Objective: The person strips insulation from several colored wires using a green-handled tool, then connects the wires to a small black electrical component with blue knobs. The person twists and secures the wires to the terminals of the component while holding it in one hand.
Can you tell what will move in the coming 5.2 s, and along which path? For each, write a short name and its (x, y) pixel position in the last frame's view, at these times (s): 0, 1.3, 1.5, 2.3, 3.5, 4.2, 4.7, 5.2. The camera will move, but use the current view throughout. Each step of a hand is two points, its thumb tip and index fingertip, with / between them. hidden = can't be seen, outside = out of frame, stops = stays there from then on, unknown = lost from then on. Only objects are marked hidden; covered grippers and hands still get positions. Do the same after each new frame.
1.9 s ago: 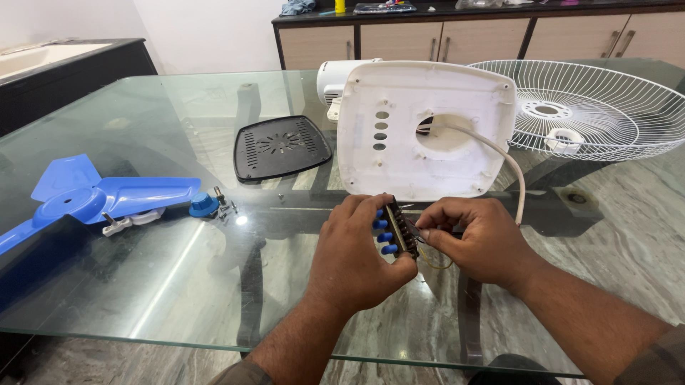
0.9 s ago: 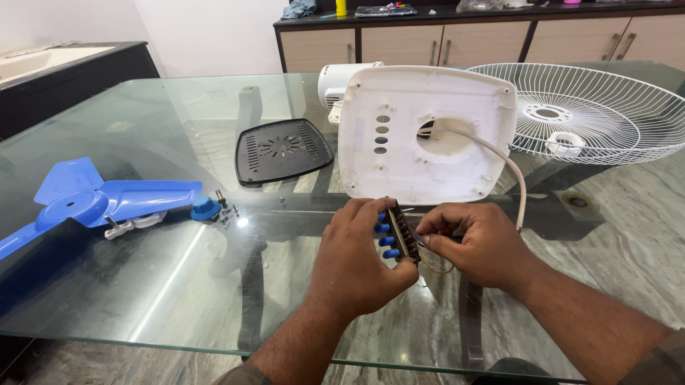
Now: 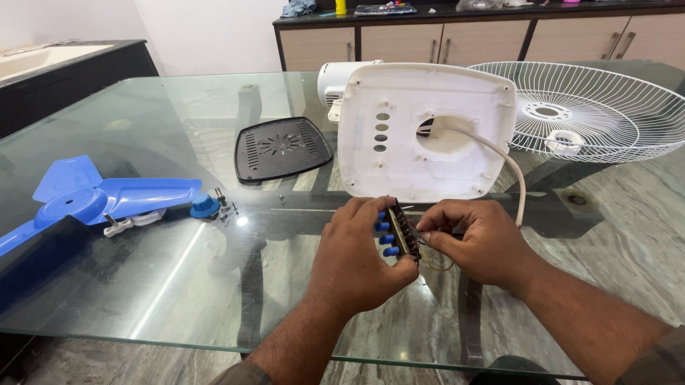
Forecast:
black switch with blue knobs: (399, 231) (404, 242) (405, 247) (404, 247) (408, 248) (407, 240) (407, 231) (411, 230)
left hand: (402, 261)/(385, 204) (405, 268)/(393, 239) (409, 265)/(405, 238) (407, 266)/(402, 239) (411, 260)/(410, 234) (412, 262)/(397, 223) (407, 260)/(396, 206) (408, 258)/(405, 211)
right hand: (425, 238)/(422, 231) (425, 241)/(421, 235) (426, 240)/(422, 234) (426, 242)/(422, 237) (429, 240)/(422, 230) (424, 234)/(427, 235) (435, 223)/(423, 231) (436, 226)/(427, 237)

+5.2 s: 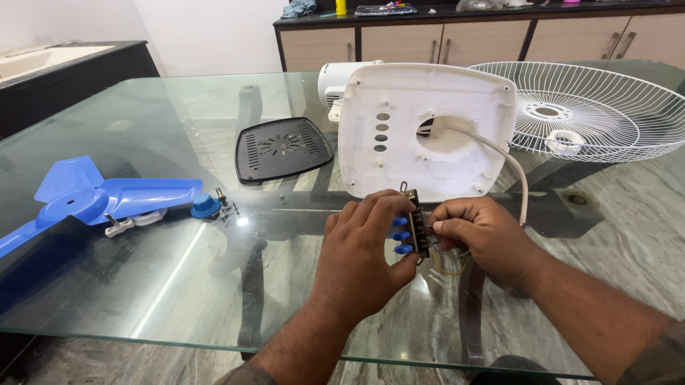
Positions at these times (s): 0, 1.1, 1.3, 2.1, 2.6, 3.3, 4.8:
left hand: (409, 257)/(406, 210) (420, 260)/(416, 209) (418, 258)/(417, 209) (420, 259)/(417, 209) (419, 260)/(415, 209) (417, 258)/(411, 205) (419, 258)/(393, 199)

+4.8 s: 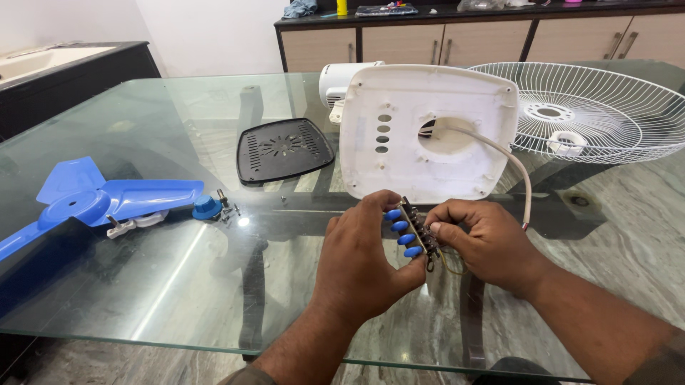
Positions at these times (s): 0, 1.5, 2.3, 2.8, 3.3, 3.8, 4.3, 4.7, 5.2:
black switch with blue knobs: (412, 232) (410, 238) (401, 245) (397, 243) (397, 241) (401, 241) (403, 241) (402, 225) (407, 229)
left hand: (419, 260)/(393, 200) (416, 265)/(394, 201) (404, 263)/(405, 223) (402, 260)/(393, 235) (405, 265)/(389, 234) (408, 267)/(383, 223) (415, 274)/(386, 218) (412, 261)/(389, 196) (415, 264)/(391, 199)
right hand: (432, 228)/(426, 230) (442, 209)/(444, 205) (417, 243)/(408, 233) (423, 232)/(432, 229) (422, 231)/(426, 227) (445, 201)/(439, 194) (429, 225)/(423, 208) (428, 220)/(429, 213) (428, 222)/(426, 219)

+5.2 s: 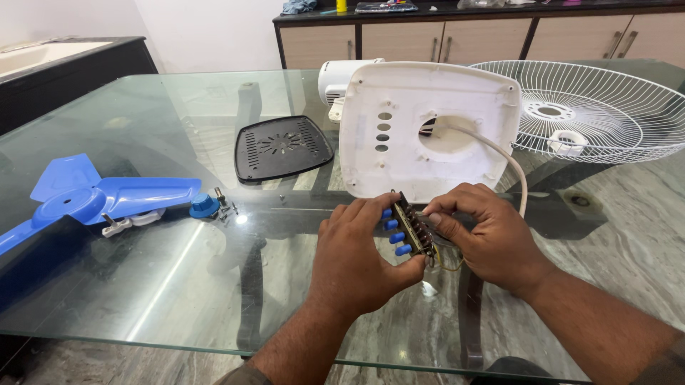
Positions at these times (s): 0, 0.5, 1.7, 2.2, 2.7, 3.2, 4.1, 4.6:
black switch with blue knobs: (408, 229) (407, 229) (407, 246) (407, 245) (407, 247) (403, 254) stops
left hand: (416, 263)/(392, 198) (418, 265)/(391, 202) (410, 239)/(399, 233) (413, 234)/(406, 224) (405, 221)/(399, 226) (408, 229)/(400, 213) (400, 221)/(394, 232) (405, 220)/(398, 229)
right hand: (429, 221)/(427, 219) (428, 221)/(426, 220) (425, 230)/(426, 226) (421, 234)/(421, 227) (420, 232)/(421, 225) (429, 215)/(422, 217) (420, 226)/(422, 226) (423, 227)/(419, 238)

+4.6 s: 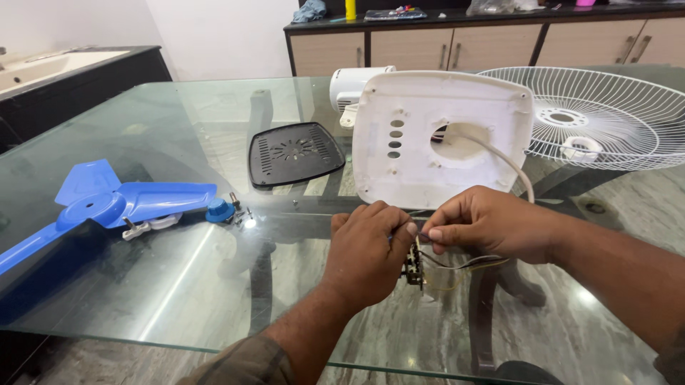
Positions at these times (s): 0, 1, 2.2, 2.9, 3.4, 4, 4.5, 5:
black switch with blue knobs: (412, 264) (405, 256) (418, 200) (409, 200) (410, 201) (409, 202) (413, 207) (414, 208)
bundle of colored wires: (455, 259) (461, 254) (456, 249) (447, 249) (453, 240) stops
left hand: (411, 229)/(404, 238) (434, 303)/(392, 236) (387, 196)/(414, 208) (373, 186)/(405, 214) (373, 187)/(406, 216) (377, 188)/(405, 213) (386, 194)/(410, 214) (389, 195)/(410, 215)
right hand: (429, 235)/(425, 247) (462, 215)/(451, 209) (454, 204)/(444, 219) (452, 199)/(452, 189) (470, 206)/(445, 180) (465, 186)/(460, 188) (461, 178)/(449, 191) (464, 175)/(452, 191)

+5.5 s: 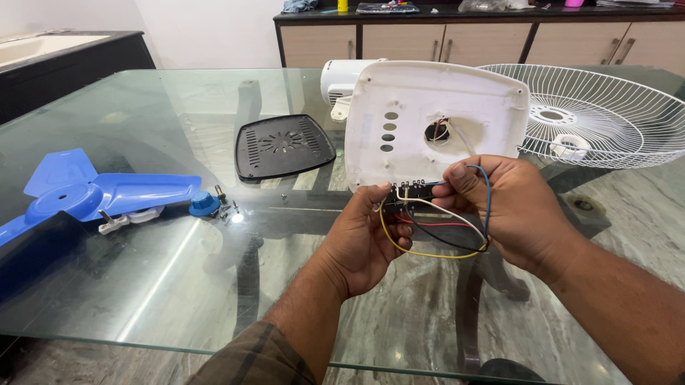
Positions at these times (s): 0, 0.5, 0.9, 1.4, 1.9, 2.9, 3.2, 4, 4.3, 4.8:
black switch with blue knobs: (408, 197) (409, 193) (410, 196) (409, 194) (411, 195) (392, 226) (387, 227) (391, 228) (392, 229) (389, 234)
bundle of colored wires: (447, 226) (448, 226) (449, 227) (450, 228) (453, 223) (452, 270) stops
left hand: (383, 185)/(405, 204) (383, 182)/(404, 204) (385, 185)/(405, 204) (384, 184)/(403, 203) (387, 187)/(409, 201) (412, 226)/(405, 201) (412, 222)/(410, 217) (409, 211)/(396, 229) (380, 190)/(370, 228) (407, 256)/(370, 232)
right hand: (456, 167)/(443, 182) (457, 168)/(446, 185) (460, 164)/(446, 182) (459, 169)/(446, 187) (467, 161)/(455, 178) (445, 230)/(445, 230) (445, 230)/(446, 231) (441, 237)/(442, 235) (440, 234)/(442, 235) (447, 225)/(447, 225)

